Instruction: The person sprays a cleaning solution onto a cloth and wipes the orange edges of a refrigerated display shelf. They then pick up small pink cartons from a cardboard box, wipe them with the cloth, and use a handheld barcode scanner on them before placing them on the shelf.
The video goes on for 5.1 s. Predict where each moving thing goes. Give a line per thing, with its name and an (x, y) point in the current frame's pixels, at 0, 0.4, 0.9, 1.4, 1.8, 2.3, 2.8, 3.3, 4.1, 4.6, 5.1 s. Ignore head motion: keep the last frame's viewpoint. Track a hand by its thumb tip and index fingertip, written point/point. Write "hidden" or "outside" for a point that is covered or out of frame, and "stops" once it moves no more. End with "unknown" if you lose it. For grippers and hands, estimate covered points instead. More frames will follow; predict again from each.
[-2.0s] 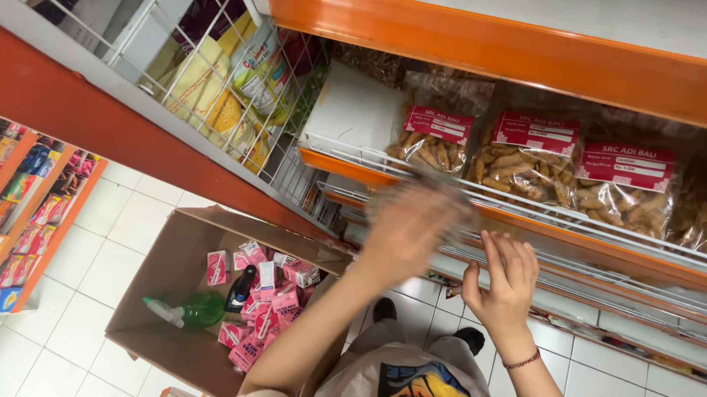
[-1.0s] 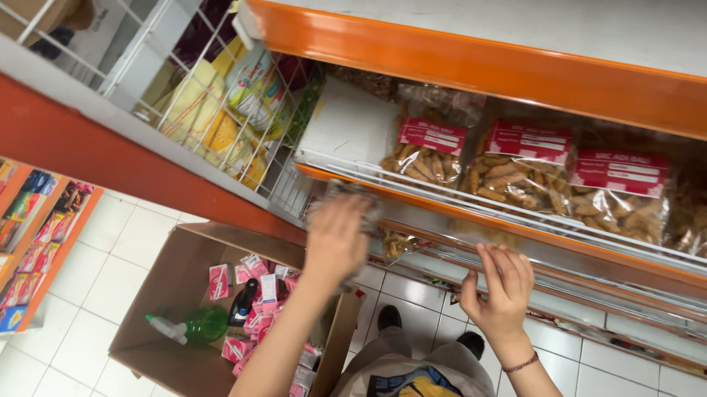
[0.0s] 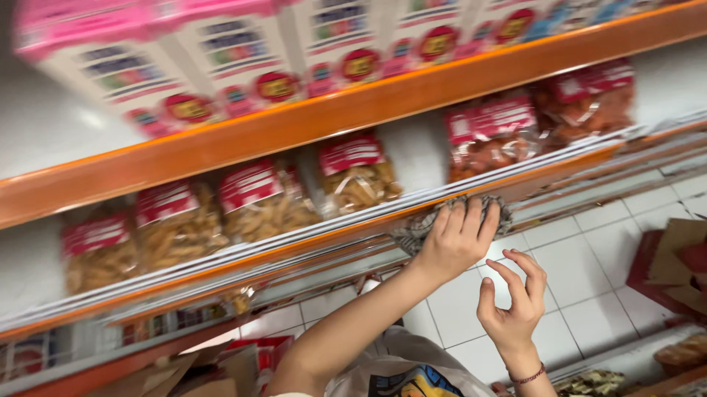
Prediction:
checkered cloth: (451, 224) (555, 194) (618, 194) (546, 260) (385, 316) outside outside outside outside stops
pink Ultra Milk carton: hidden hidden hidden hidden hidden hidden hidden outside (212, 389) (216, 392) outside
left hand: (481, 220)/(489, 200) (589, 192)/(602, 175) (646, 211)/(685, 203) (534, 288)/(545, 249) (415, 356)/(379, 315) outside outside outside outside outside outside
right hand: (490, 279)/(490, 264) (585, 293)/(589, 279) (610, 296)/(628, 278) (562, 252)/(524, 233) (404, 275)/(382, 277) (254, 358)/(242, 365) outside/(178, 396) outside (199, 384)/(197, 383) (214, 365)/(204, 377) outside/(158, 394)

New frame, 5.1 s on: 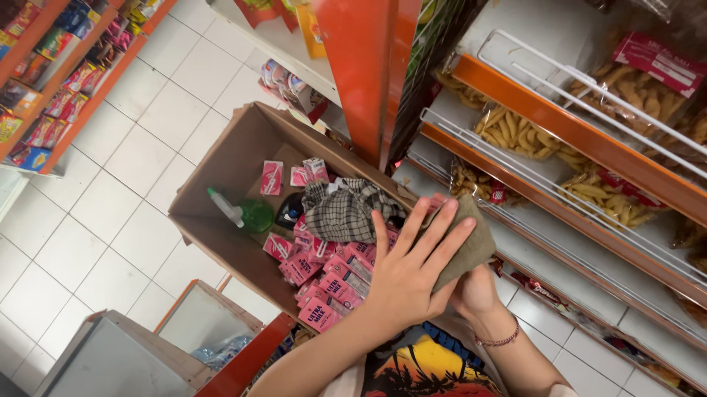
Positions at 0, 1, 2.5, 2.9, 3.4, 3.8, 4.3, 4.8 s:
checkered cloth: (348, 210) (348, 210) (357, 202) (367, 208) (405, 210) (383, 227) (405, 233) (384, 187)
olive green cloth: (462, 237) (407, 266) (386, 256) stops
pink Ultra Milk carton: (437, 210) (457, 217) (426, 219) (438, 234) (412, 260) (431, 219) (459, 204) (403, 229)
left hand: (460, 272)/(469, 223) (404, 295)/(417, 259) (358, 230)/(353, 189) (360, 204)/(351, 210) (396, 258)/(396, 219) (368, 263)/(371, 235) (382, 274)/(392, 246) (359, 223)/(355, 192)
right hand: (467, 236)/(443, 211) (474, 209)/(459, 205) (444, 211)/(414, 202) (434, 229)/(431, 215) (420, 229)/(419, 197) (464, 208)/(455, 174) (460, 202)/(464, 177) (418, 222)/(403, 208)

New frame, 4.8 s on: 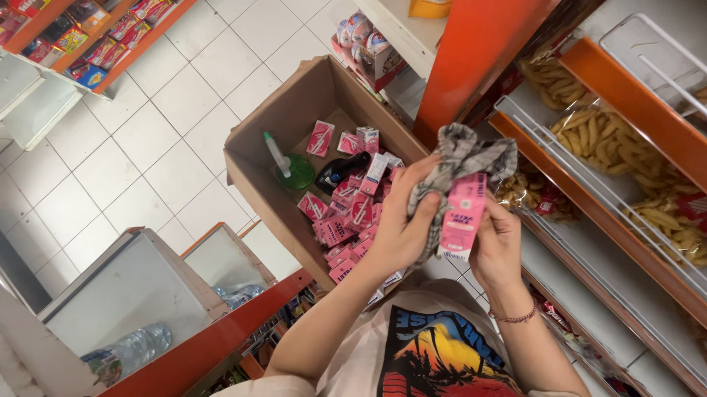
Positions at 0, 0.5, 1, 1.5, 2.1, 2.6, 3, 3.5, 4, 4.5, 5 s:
checkered cloth: (464, 165) (480, 182) (413, 205) (392, 205) stops
black barcode scanner: (341, 171) (341, 171) (341, 171) (363, 174) (395, 179) (525, 304) (555, 321) (648, 304) outside hidden hidden
pink Ultra Milk carton: (463, 215) (516, 205) (516, 175) (469, 191) (528, 188) (625, 226) (669, 245) outside outside hidden hidden
left hand: (438, 193)/(438, 161) (474, 204)/(467, 182) (410, 192)/(401, 181) (369, 153)/(362, 158) (383, 258)/(384, 190) (503, 335)/(525, 289) (535, 352)/(553, 301) (654, 337)/(691, 290) outside unknown
right hand: (484, 211)/(467, 194) (519, 214)/(518, 171) (523, 167)/(510, 148) (486, 179)/(461, 172) (539, 177)/(544, 155) (637, 221)/(666, 203) (686, 243)/outside outside unknown

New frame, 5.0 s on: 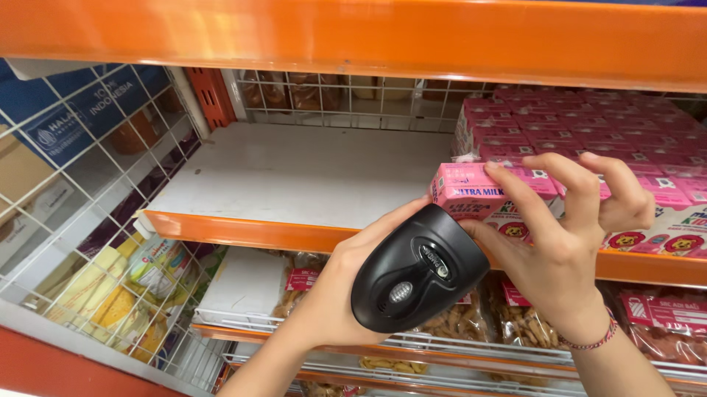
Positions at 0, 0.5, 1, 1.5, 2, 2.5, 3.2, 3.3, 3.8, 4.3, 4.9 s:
black barcode scanner: (418, 270) (422, 254) (428, 257) (417, 245) (415, 250) outside outside outside outside outside outside
left hand: (420, 313)/(434, 230) (420, 305)/(433, 234) (414, 308)/(439, 227) (414, 297)/(427, 179) (415, 303)/(431, 203) outside outside outside outside outside outside
right hand: (463, 226)/(491, 179) (473, 222)/(488, 181) (485, 225)/(498, 185) (486, 232)/(493, 195) (490, 223)/(499, 199) (311, 357)/(310, 328) outside outside outside outside (323, 392)/(309, 373)

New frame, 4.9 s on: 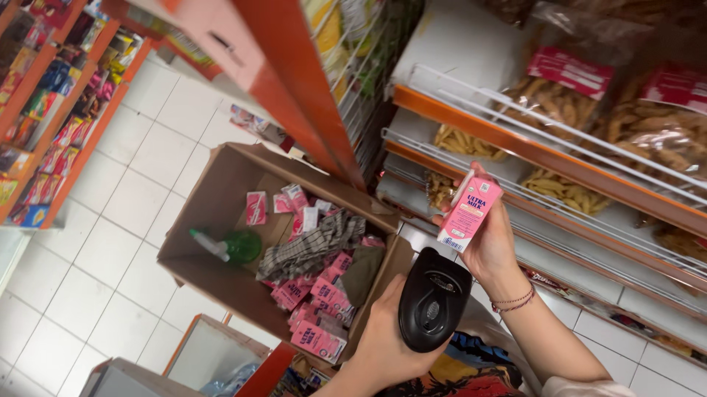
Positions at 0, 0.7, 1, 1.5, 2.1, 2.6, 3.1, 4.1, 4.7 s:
black barcode scanner: (433, 300) outside outside outside outside outside outside (511, 186) (279, 352)
pink Ultra Milk carton: (470, 212) outside outside hidden outside hidden hidden hidden hidden
left hand: (449, 331)/(437, 300) outside outside unknown
right hand: (496, 187)/(473, 164) outside outside unknown

